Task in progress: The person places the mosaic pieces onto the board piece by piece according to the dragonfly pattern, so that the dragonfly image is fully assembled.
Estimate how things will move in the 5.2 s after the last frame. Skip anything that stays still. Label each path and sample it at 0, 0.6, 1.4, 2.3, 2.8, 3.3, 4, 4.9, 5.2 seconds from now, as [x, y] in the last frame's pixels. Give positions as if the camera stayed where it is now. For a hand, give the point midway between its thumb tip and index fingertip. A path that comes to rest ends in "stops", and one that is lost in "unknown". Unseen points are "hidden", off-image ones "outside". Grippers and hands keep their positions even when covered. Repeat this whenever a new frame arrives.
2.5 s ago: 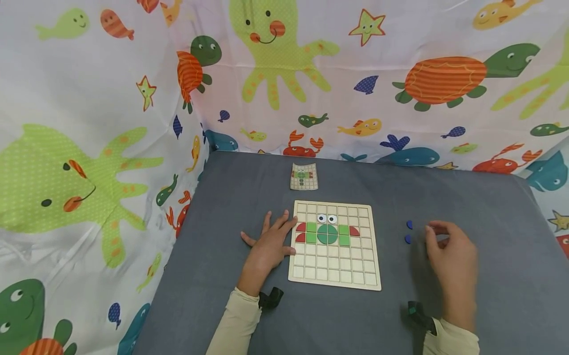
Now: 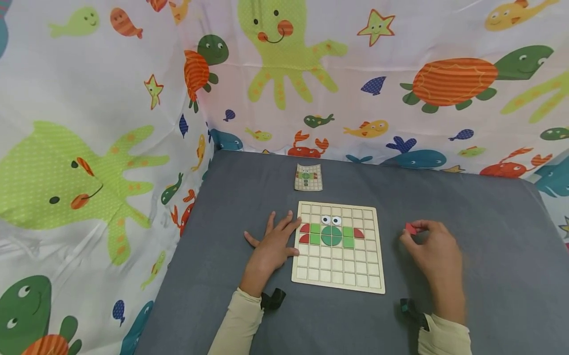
red quarter-circle mosaic piece: [411, 229] [368, 239] [360, 243] stops
blue half-circle mosaic piece: [413, 242] [413, 242] [413, 242] [413, 242] hidden hidden [412, 239] [404, 233] [388, 232]
right hand: [409, 230] [369, 239] [362, 242] [360, 243] [381, 241] [408, 240] [414, 237] [404, 234] [389, 234]

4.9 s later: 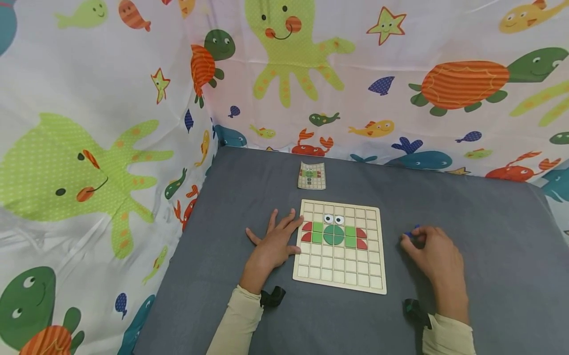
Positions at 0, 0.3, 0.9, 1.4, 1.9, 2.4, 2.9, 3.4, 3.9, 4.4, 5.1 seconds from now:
blue half-circle mosaic piece: [407, 235] [391, 233] [338, 244] [331, 250] stops
right hand: [408, 236] [392, 235] [342, 247] [333, 251] [332, 251] [331, 250] [332, 251] [360, 244] [426, 239] [439, 245] [435, 247]

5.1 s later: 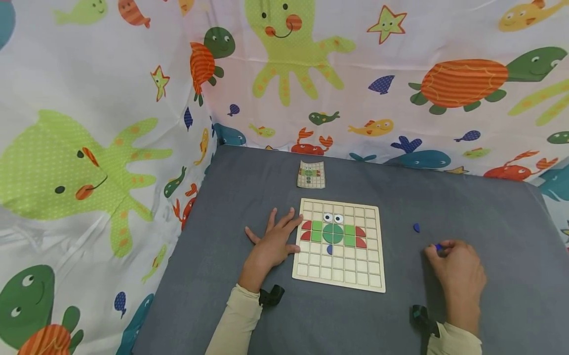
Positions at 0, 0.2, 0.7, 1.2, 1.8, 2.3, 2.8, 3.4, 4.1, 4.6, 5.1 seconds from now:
blue half-circle mosaic piece: [438, 248] [429, 241] [390, 237] [351, 244] [319, 233] [318, 232] [325, 233] [335, 248] [335, 250] [336, 247] hidden
right hand: [434, 246] [425, 241] [389, 236] [353, 246] [337, 245] [318, 234] [330, 235] [342, 249] [343, 251] [335, 252] [338, 251]

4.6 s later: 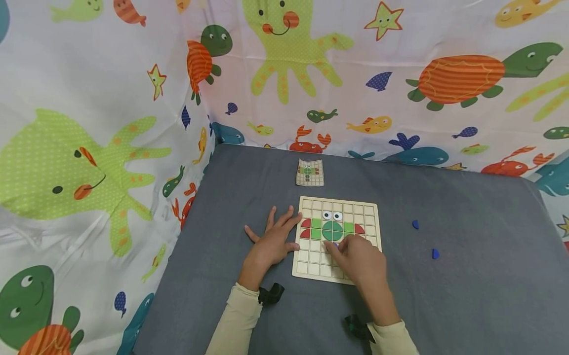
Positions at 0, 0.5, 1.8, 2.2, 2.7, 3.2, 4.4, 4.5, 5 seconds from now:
blue half-circle mosaic piece: [436, 253] [436, 253] [437, 251] [431, 249] [415, 248] [379, 241] [335, 255] stops
right hand: [334, 249] [337, 248] [439, 253] [431, 249] [416, 249] [378, 242] [337, 256] stops

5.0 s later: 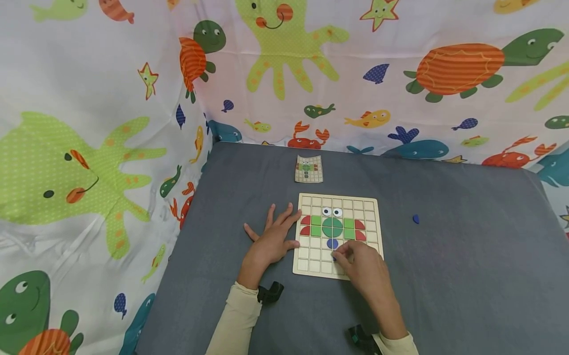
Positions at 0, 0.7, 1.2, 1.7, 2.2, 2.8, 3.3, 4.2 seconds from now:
blue half-circle mosaic piece: [415, 219] [415, 219] [415, 219] [416, 218] [416, 218] [382, 221] [331, 244] [329, 254]
right hand: [337, 254] [372, 238] [406, 230] [418, 218] [416, 219] [383, 223] [333, 247] [329, 255]

